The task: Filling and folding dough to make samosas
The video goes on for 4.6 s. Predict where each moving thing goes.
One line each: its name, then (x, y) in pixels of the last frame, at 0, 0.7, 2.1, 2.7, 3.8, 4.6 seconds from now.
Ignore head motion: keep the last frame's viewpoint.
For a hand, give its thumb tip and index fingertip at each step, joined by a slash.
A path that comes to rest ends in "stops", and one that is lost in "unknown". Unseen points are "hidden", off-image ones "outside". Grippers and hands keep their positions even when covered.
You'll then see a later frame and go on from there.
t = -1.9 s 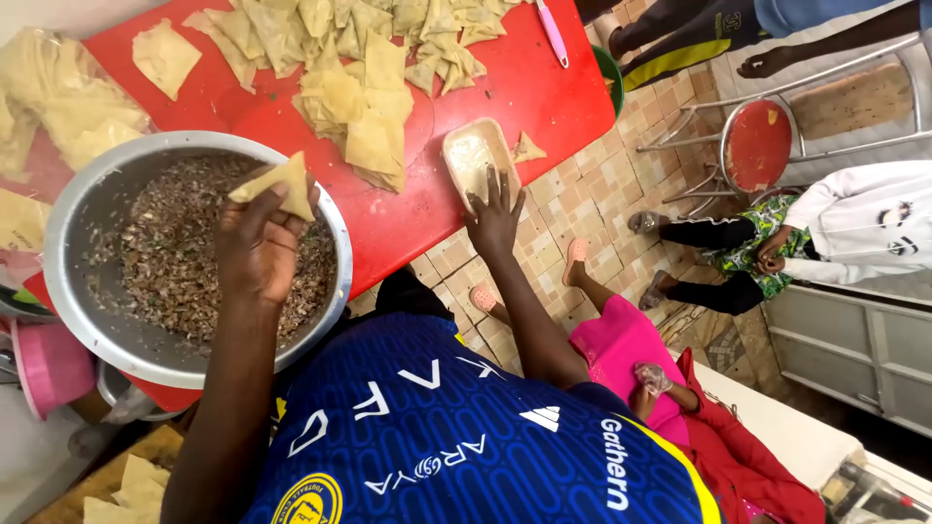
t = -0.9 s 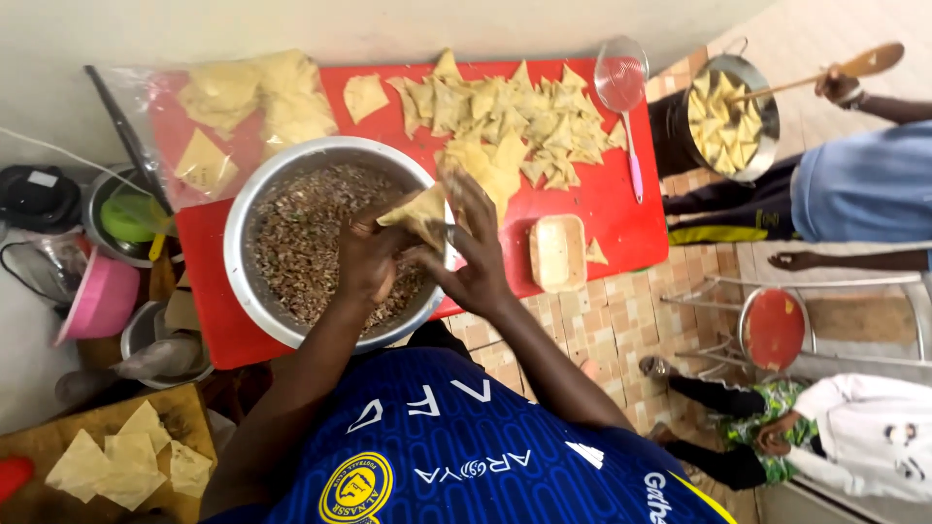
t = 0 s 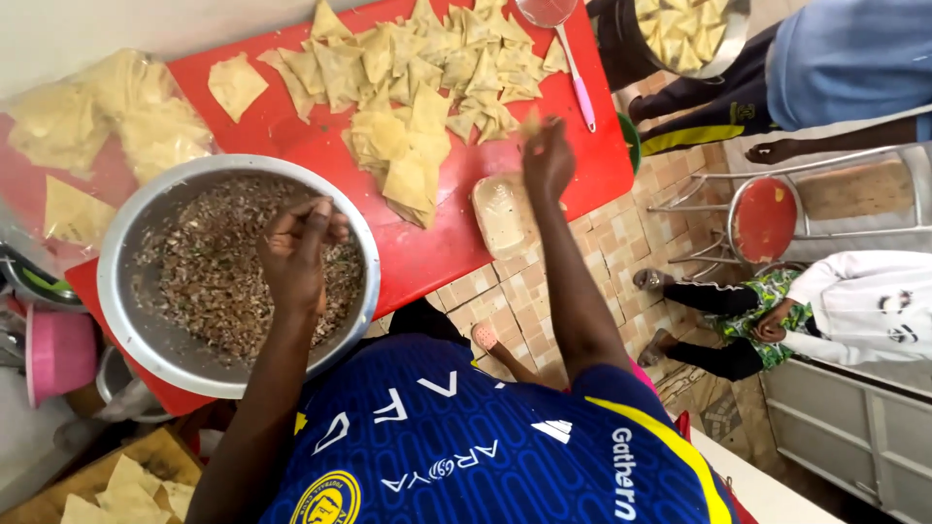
samosa dough wrapper: hidden (405, 180) (288, 265) (283, 271) (209, 309) (197, 299)
left hand: (324, 205)/(328, 198) (315, 232)/(320, 226) (317, 303)/(298, 253) (280, 291)/(267, 239) (241, 332)/(184, 273) (235, 324)/(181, 273)
right hand: (533, 136)/(547, 126) (415, 185)/(419, 176) (301, 242)/(301, 213) (278, 274)/(275, 236) (345, 282)/(352, 276) (335, 281)/(333, 273)

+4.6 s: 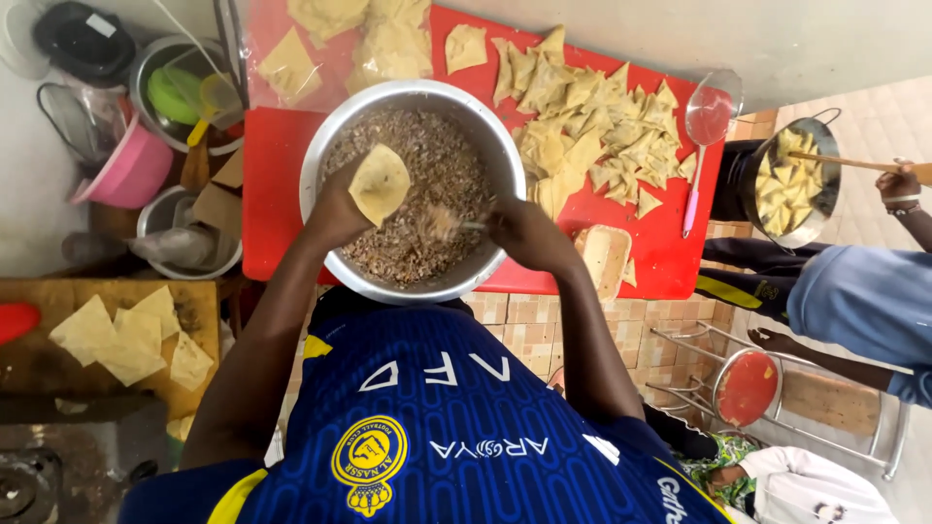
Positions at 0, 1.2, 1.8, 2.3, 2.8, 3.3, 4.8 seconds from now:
samosa dough wrapper: (379, 185) (377, 193) (417, 203) (426, 182) (433, 202) (489, 219) (531, 224)
small metal spoon: (454, 224) (444, 200) hidden hidden hidden hidden hidden
left hand: (394, 221)/(379, 158) (388, 233)/(386, 172) (433, 242)/(427, 193) (460, 224)/(441, 201) (458, 233)/(458, 216) (515, 190)/(539, 171) (544, 255)/(553, 209)
right hand: (493, 233)/(491, 226) (481, 215)/(490, 206) (424, 194)/(442, 186) (462, 239)/(448, 205) (451, 222)/(477, 213) (514, 227)/(531, 209) (599, 278)/(622, 258)

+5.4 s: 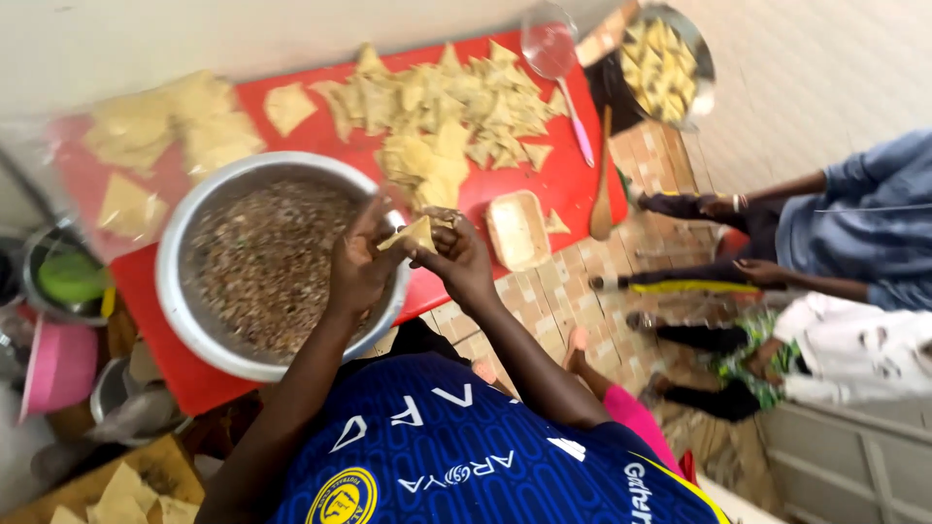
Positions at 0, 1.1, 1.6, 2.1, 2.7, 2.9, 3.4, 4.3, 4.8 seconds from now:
samosa dough wrapper: (412, 236) (536, 181) stops
samosa dough wrapper: hidden hidden (357, 219) (308, 250) (275, 292) (237, 303) (209, 299) (274, 295) (237, 265)
small metal spoon: hidden hidden hidden hidden hidden hidden (337, 305) (310, 292) (282, 280)
left hand: (413, 240)/(392, 200) (376, 239)/(375, 233) (336, 214)/(349, 192) (306, 257)/(278, 237) (311, 353)/(265, 258) (295, 333)/(257, 279) (248, 329)/(200, 279) (297, 319)/(270, 260) (276, 283)/(254, 270)
right hand: (411, 252)/(428, 212) (447, 121)/(447, 105) (400, 201)/(391, 189) (319, 240)/(331, 224) (277, 248)/(293, 250) (352, 285)/(360, 287) (347, 293)/(349, 290) (357, 272)/(362, 275) (308, 311)/(294, 300)

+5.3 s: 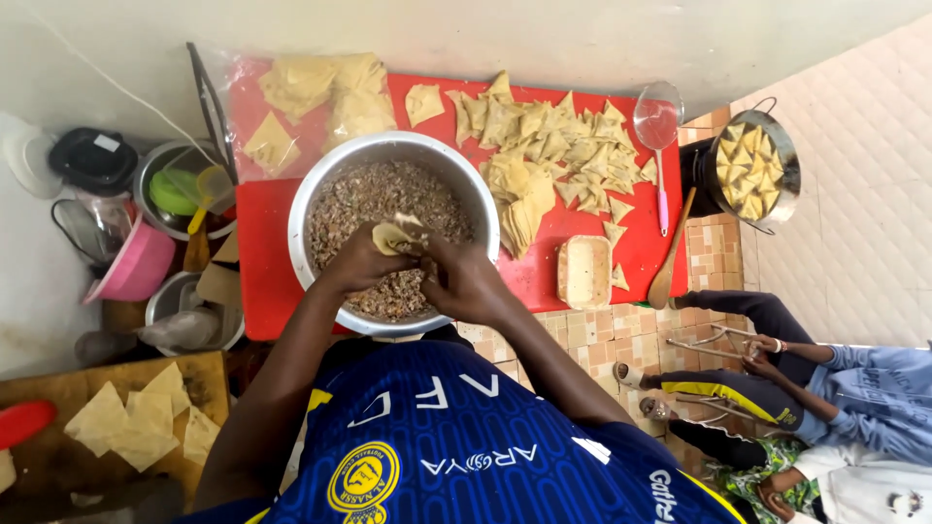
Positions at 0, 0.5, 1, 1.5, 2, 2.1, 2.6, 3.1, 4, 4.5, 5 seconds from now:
samosa dough wrapper: (392, 239) (432, 252) (493, 251) (508, 236) (495, 246) (509, 251) (473, 219) (593, 235) (630, 228) stops
samosa dough wrapper: hidden hidden hidden hidden hidden hidden hidden hidden (530, 199) (481, 227) (443, 229)
left hand: (422, 267)/(424, 242) (456, 295)/(464, 261) (497, 250)/(496, 241) (516, 244)/(511, 224) (493, 256)/(497, 229) (510, 265)/(512, 231) (472, 210)/(471, 192) (544, 240)/(532, 195) (489, 236)/(485, 228) (479, 228)/(475, 196) (441, 236)/(423, 209)
right hand: (420, 280)/(415, 261) (451, 260)/(450, 246) (552, 260)/(559, 254) (562, 298)/(570, 287) (596, 251)/(613, 258) (588, 256)/(602, 247) (482, 249)/(505, 245) (590, 237)/(608, 233) (532, 223)/(540, 206) (524, 213)/(528, 204) (453, 230)/(460, 217)

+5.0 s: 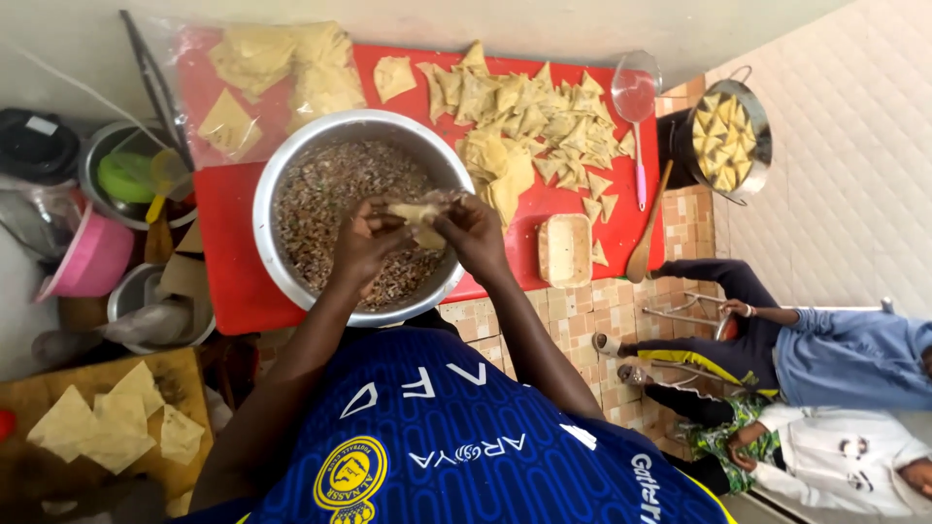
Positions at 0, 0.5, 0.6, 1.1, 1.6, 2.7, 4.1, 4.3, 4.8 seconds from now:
samosa dough wrapper: (417, 220) (395, 238) (392, 242) (331, 228) (315, 223) (357, 236) (386, 237) (431, 220) (474, 209)
left hand: (415, 227)/(396, 198) (390, 257)/(387, 214) (404, 287)/(387, 210) (366, 263)/(326, 192) (343, 263)/(307, 195) (386, 273)/(366, 214) (412, 230)/(418, 217) (441, 220)/(447, 214) (468, 214)/(464, 203)
right hand: (427, 220)/(434, 206) (403, 204)/(410, 202) (401, 200)/(406, 197) (413, 254)/(413, 251) (430, 247)/(425, 242) (372, 214)/(381, 197) (404, 247)/(410, 208) (440, 232)/(456, 220) (546, 288)/(557, 273)

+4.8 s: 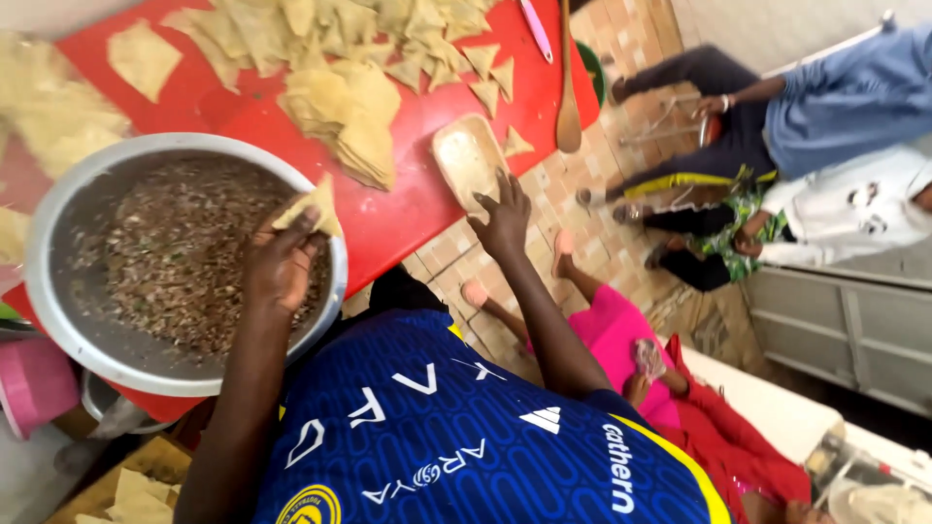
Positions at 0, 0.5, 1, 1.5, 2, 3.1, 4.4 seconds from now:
samosa dough wrapper: (312, 210) (308, 218) (306, 262) (275, 271) (465, 66) (451, 89) (451, 89)
samosa dough wrapper: hidden hidden hidden hidden hidden (361, 125) (213, 286)
left hand: (315, 212)/(308, 198) (311, 224)/(300, 200) (321, 275)/(296, 230) (278, 275)/(232, 223) (277, 243)/(279, 225) (234, 275)/(242, 264) (193, 310)/(196, 296)
right hand: (471, 220)/(476, 197) (454, 202)/(480, 194) (290, 346)/(279, 283) (283, 283)/(288, 231) (465, 73)/(475, 46) (392, 118)/(402, 91) (241, 277)/(232, 254)

